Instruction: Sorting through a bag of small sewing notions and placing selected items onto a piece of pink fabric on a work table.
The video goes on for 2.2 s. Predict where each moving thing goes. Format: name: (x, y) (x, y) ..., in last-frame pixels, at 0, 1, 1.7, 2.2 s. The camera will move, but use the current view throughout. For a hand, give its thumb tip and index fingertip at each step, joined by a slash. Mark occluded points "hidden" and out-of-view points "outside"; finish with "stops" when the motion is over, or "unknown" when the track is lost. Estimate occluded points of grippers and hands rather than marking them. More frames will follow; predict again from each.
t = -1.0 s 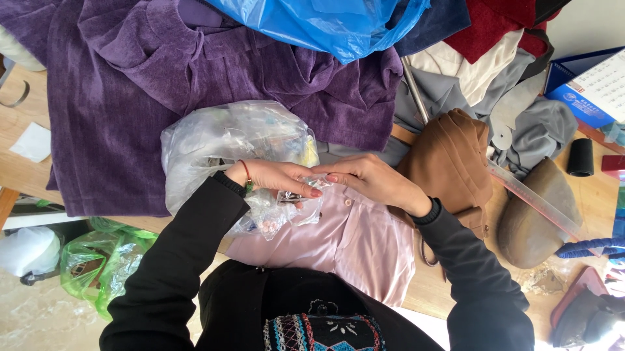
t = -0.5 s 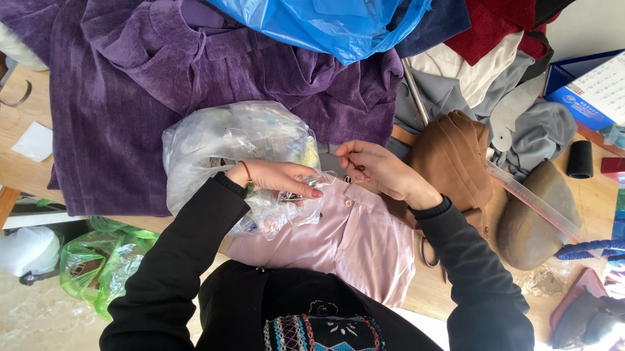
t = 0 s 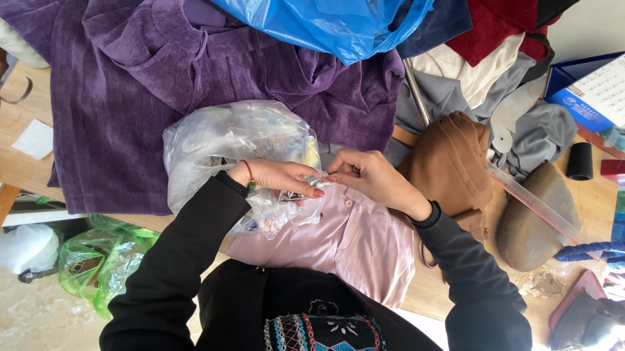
left hand: (319, 195)/(322, 188) (318, 193)/(322, 186) (324, 194)/(330, 187) (323, 204)/(333, 195)
right hand: (331, 180)/(329, 173) (325, 172)/(321, 171) (332, 169)/(321, 155) (327, 186)/(313, 171)

